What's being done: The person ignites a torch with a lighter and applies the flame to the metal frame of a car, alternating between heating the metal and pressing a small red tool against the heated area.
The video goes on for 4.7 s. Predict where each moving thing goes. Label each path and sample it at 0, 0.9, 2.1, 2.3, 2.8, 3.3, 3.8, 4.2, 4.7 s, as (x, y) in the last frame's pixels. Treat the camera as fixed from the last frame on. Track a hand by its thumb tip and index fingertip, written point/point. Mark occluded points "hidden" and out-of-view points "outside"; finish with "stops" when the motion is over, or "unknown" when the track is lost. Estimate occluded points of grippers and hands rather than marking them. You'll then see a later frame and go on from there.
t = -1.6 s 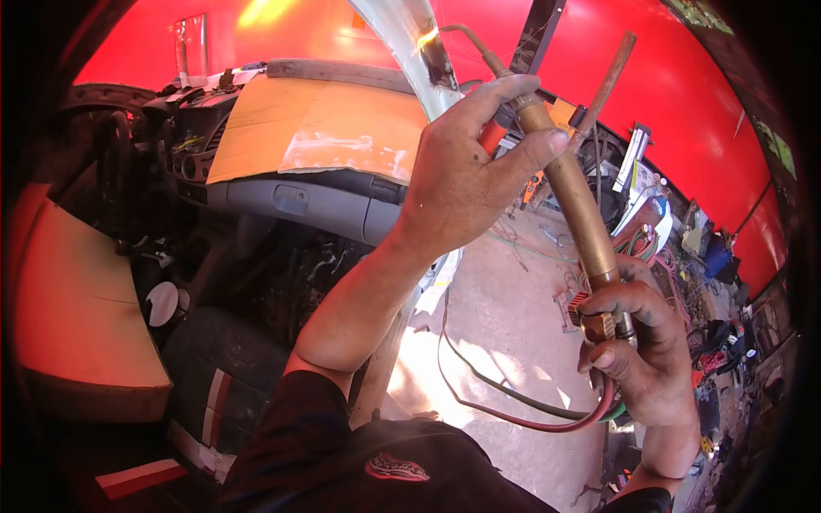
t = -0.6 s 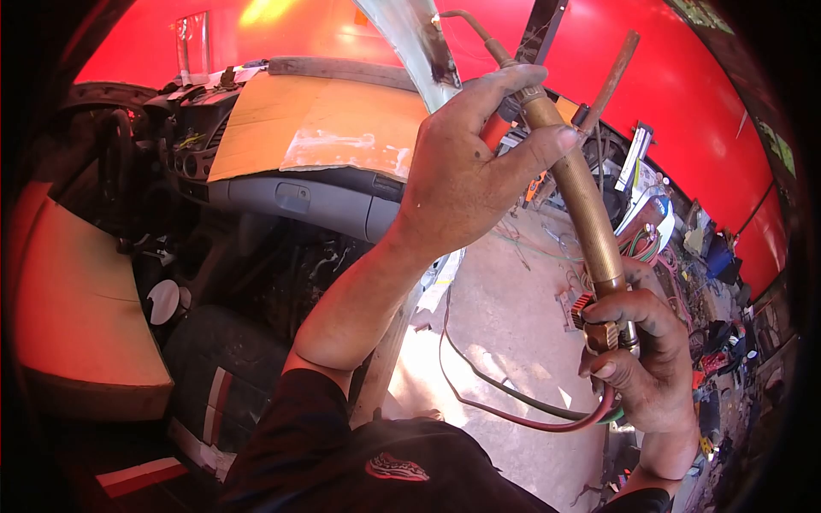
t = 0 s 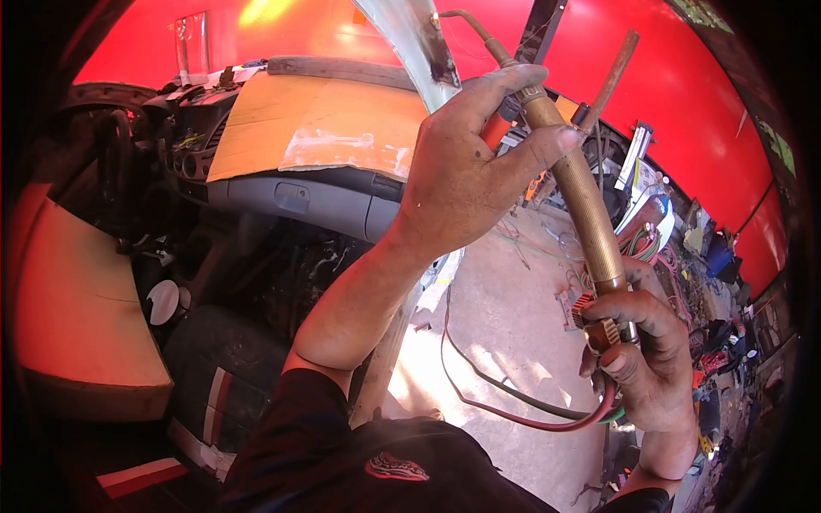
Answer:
brass gas torch with hoses: (577, 190) (575, 190) (573, 189) (571, 190) (569, 191) (573, 193) (614, 216) (623, 244) (616, 236)
small red lighter: (496, 128) (496, 133) (493, 134) (494, 136) (491, 138) (491, 136) (485, 137) (541, 118) (534, 132)
left hand: (568, 143)/(533, 79) (564, 146)/(534, 87) (565, 149)/(531, 95) (559, 146)/(530, 88) (563, 153)/(526, 96) (566, 151)/(531, 94) (475, 113)/(497, 127) (525, 82)/(555, 122) (517, 98)/(553, 139)
right hand: (600, 366)/(587, 311) (592, 356)/(585, 306) (573, 367)/(583, 311) (574, 365)/(583, 311) (569, 364)/(581, 311) (572, 371)/(582, 316) (631, 390)/(620, 345) (628, 397)/(623, 355) (634, 377)/(619, 344)

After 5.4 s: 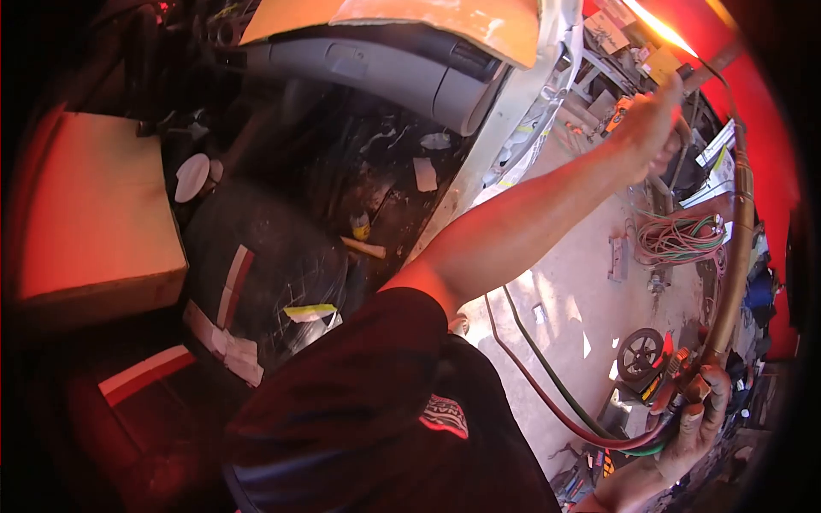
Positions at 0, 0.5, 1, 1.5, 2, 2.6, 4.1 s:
brass gas torch with hoses: (743, 244) (749, 237) (758, 238) (732, 195) (751, 169) (742, 154) (742, 156)
small red lighter: (683, 137) (677, 195) (633, 184) (715, 152) (706, 91) (688, 69) (686, 68)
left hand: (670, 79)/(680, 148) (693, 220)/(680, 207) (657, 202)/(662, 177) (726, 167)/(755, 124) unknown
right hand: (697, 414)/(706, 362) (708, 375)/(713, 337) (709, 382)/(710, 337) (691, 405)/(695, 348) (655, 393)/(693, 331) (658, 378)/(688, 309) (659, 375)/(687, 308)

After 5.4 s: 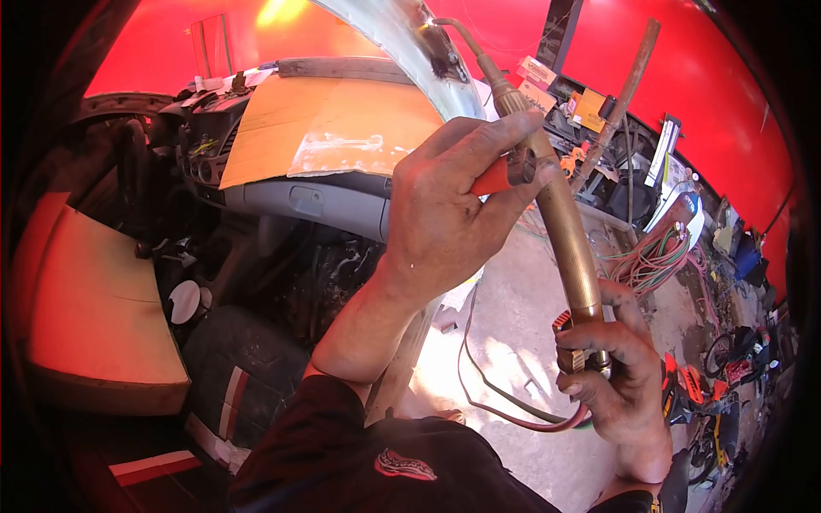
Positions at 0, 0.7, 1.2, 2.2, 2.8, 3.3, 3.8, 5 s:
left hand: (536, 174)/(532, 115) (539, 175)/(535, 115) (539, 173)/(535, 110) (537, 174)/(534, 116) (535, 173)/(532, 117) (536, 172)/(531, 118) (538, 182)/(533, 133) (534, 173)/(530, 118)
right hand: (548, 392)/(562, 338) (548, 401)/(563, 344) (554, 395)/(561, 336) (550, 389)/(560, 332) (550, 383)/(560, 331) (548, 381)/(558, 329) (548, 375)/(559, 330) (546, 383)/(558, 330)

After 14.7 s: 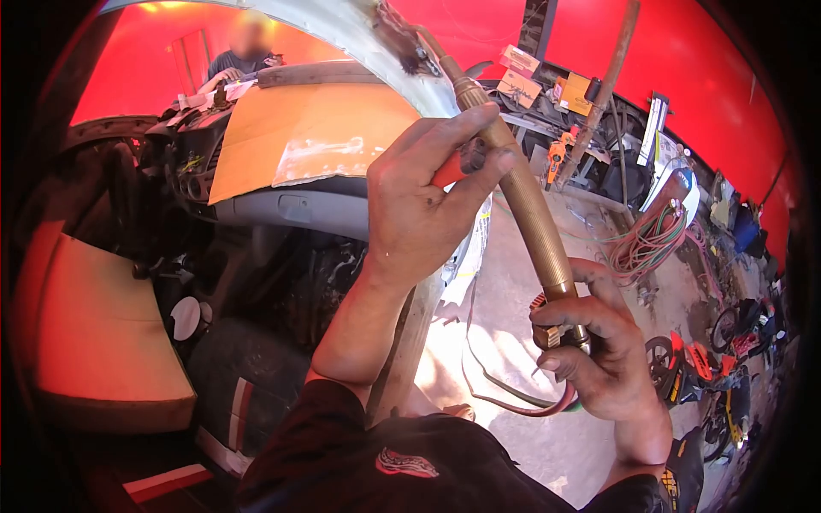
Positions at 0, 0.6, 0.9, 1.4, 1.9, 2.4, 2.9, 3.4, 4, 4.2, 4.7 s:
brass gas torch with hoses: (527, 205) (547, 213) (585, 242) (605, 268) (622, 231) (548, 215) (524, 208) stops
small red lighter: (457, 165) (473, 167) (491, 150) (546, 146) (584, 218) (483, 167) (455, 160) stops
left hand: (505, 163)/(487, 110) (516, 159)/(504, 123) (478, 105)/(511, 131) (533, 112)/(555, 156) (618, 237)/(599, 199) (540, 181)/(518, 123) (511, 168)/(488, 116) stops
right hand: (533, 367)/(537, 320) (545, 372)/(553, 323) (592, 389)/(586, 351) (605, 397)/(598, 364) (603, 367)/(599, 342) (543, 378)/(552, 331) (527, 366)/(530, 320) stops

